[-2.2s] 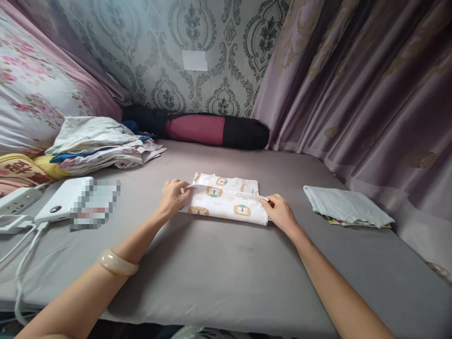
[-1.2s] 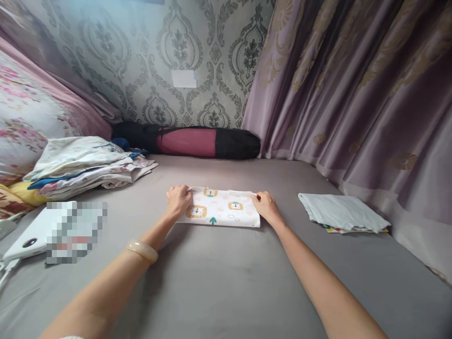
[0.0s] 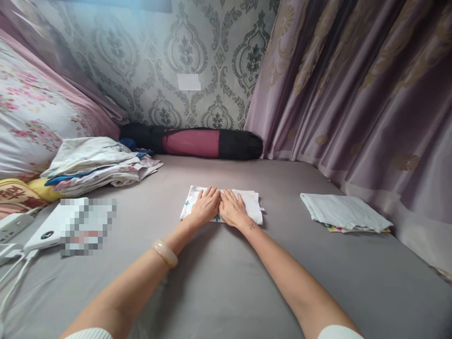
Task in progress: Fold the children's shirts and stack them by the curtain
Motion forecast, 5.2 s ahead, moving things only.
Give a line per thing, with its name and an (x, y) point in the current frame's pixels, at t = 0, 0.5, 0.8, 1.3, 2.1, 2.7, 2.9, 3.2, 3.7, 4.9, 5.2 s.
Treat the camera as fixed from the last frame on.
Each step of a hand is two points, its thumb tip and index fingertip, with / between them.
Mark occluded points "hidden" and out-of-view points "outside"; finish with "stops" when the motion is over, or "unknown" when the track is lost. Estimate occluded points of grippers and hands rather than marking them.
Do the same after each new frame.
left hand: (218, 201)/(221, 193) (218, 202)/(219, 194) (213, 200)/(209, 191) (201, 203)/(199, 197) (201, 203)/(199, 196) (203, 200)/(201, 195) (208, 200)/(206, 192) (208, 200)/(205, 192) (212, 200)/(209, 191) (217, 205)/(217, 196) (215, 202)/(216, 196)
right hand: (222, 202)/(220, 193) (221, 203)/(221, 193) (228, 202)/(231, 192) (244, 205)/(249, 197) (245, 205)/(249, 197) (243, 203)/(247, 194) (237, 202)/(243, 193) (236, 202)/(242, 194) (231, 202)/(236, 192) (221, 202)/(223, 193) (219, 202)/(221, 192)

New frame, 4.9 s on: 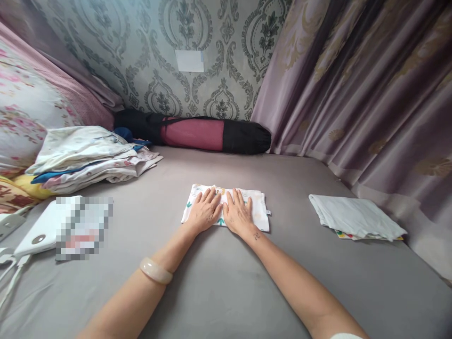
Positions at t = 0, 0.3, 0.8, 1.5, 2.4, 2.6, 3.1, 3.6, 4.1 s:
left hand: (221, 206)/(221, 195) (218, 203)/(220, 195) (198, 196)/(199, 196) (188, 193)/(193, 188) (177, 192)/(182, 187) (177, 193)/(182, 187) (175, 191)/(181, 187) (190, 187)/(194, 183) (206, 199)/(210, 191)
right hand: (225, 204)/(227, 192) (223, 203)/(225, 192) (210, 203)/(215, 190) (198, 202)/(203, 190) (186, 198)/(193, 186) (186, 198)/(193, 187) (183, 207)/(188, 193) (194, 203)/(197, 188) (209, 203)/(211, 190)

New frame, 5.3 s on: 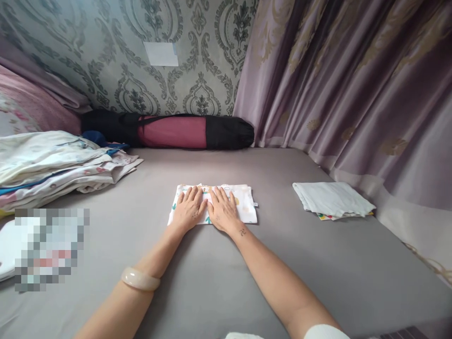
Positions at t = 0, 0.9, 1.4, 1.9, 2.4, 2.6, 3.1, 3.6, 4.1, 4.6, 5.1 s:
white lion-print children's shirt: (214, 204) (214, 204) (214, 204) (214, 204) (214, 204) (214, 204) (214, 203) (214, 205) (215, 179) (212, 200) (212, 209)
left hand: (205, 201)/(203, 190) (201, 199)/(197, 189) (196, 195)/(191, 187) (198, 196)/(194, 191) (192, 187)/(193, 188) (192, 187)/(193, 187) (182, 192)/(192, 186) (180, 187)/(183, 187) (172, 167)/(183, 162) (168, 204)/(181, 203) (168, 229)/(180, 227)

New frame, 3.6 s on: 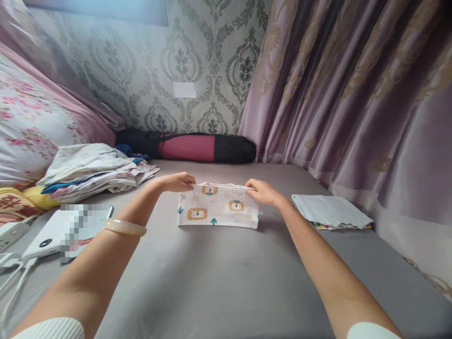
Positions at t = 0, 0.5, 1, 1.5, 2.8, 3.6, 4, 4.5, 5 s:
white lion-print children's shirt: (219, 205) (221, 183) (217, 201) (217, 210) stops
left hand: (192, 189)/(194, 191) (187, 173)/(195, 170) (181, 203)/(191, 204) (178, 226)/(188, 225) (215, 206)/(216, 200) (202, 202)/(197, 197) (196, 202)/(194, 197) stops
right hand: (249, 191)/(244, 189) (251, 178)/(245, 177) (251, 204)/(243, 204) (253, 227)/(241, 226) (222, 207)/(222, 199) (235, 205)/(239, 198) (239, 204)/(244, 198) stops

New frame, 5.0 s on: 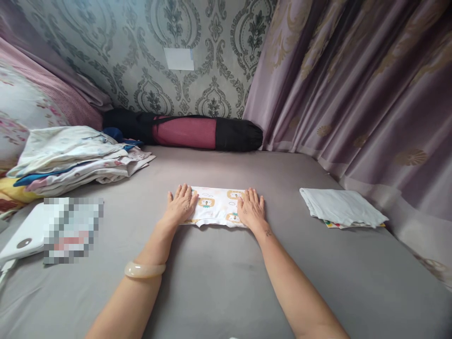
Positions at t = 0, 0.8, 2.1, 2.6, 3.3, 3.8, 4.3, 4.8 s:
left hand: (196, 195)/(191, 188) (206, 200)/(203, 191) (206, 193)/(208, 190) (184, 187)/(188, 188) (177, 186)/(181, 186) (174, 186)/(178, 185) (168, 186)/(171, 185) (162, 185)/(166, 184)
right hand: (241, 198)/(246, 191) (231, 201)/(236, 192) (220, 201)/(224, 191) (213, 201)/(217, 191) (198, 200)/(204, 190) (197, 200)/(203, 190) unknown

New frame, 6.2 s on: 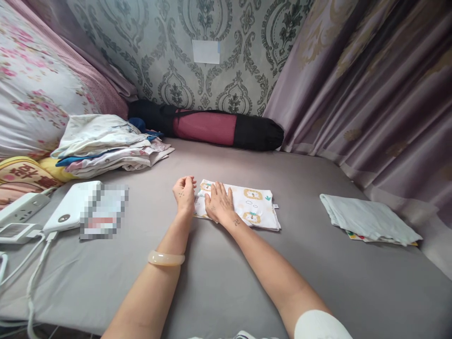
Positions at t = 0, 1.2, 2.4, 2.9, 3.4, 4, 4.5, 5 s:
white lion-print children's shirt: (237, 203) (237, 203) (237, 203) (237, 203) (237, 203) (235, 206) (234, 206) (285, 200)
left hand: (192, 178)/(194, 178) (220, 195)/(224, 192) (225, 196)/(224, 190) (228, 201)/(226, 193) (211, 189)/(208, 185) (209, 194)/(200, 196) (213, 193)/(201, 194) (261, 183)/(251, 184)
right hand: (207, 194)/(212, 184) (230, 199)/(232, 188) (248, 202)/(251, 192) (253, 203)/(257, 194) (277, 197)/(271, 197) (269, 199)/(272, 208) (268, 204)/(271, 207) (316, 200)/(317, 205)

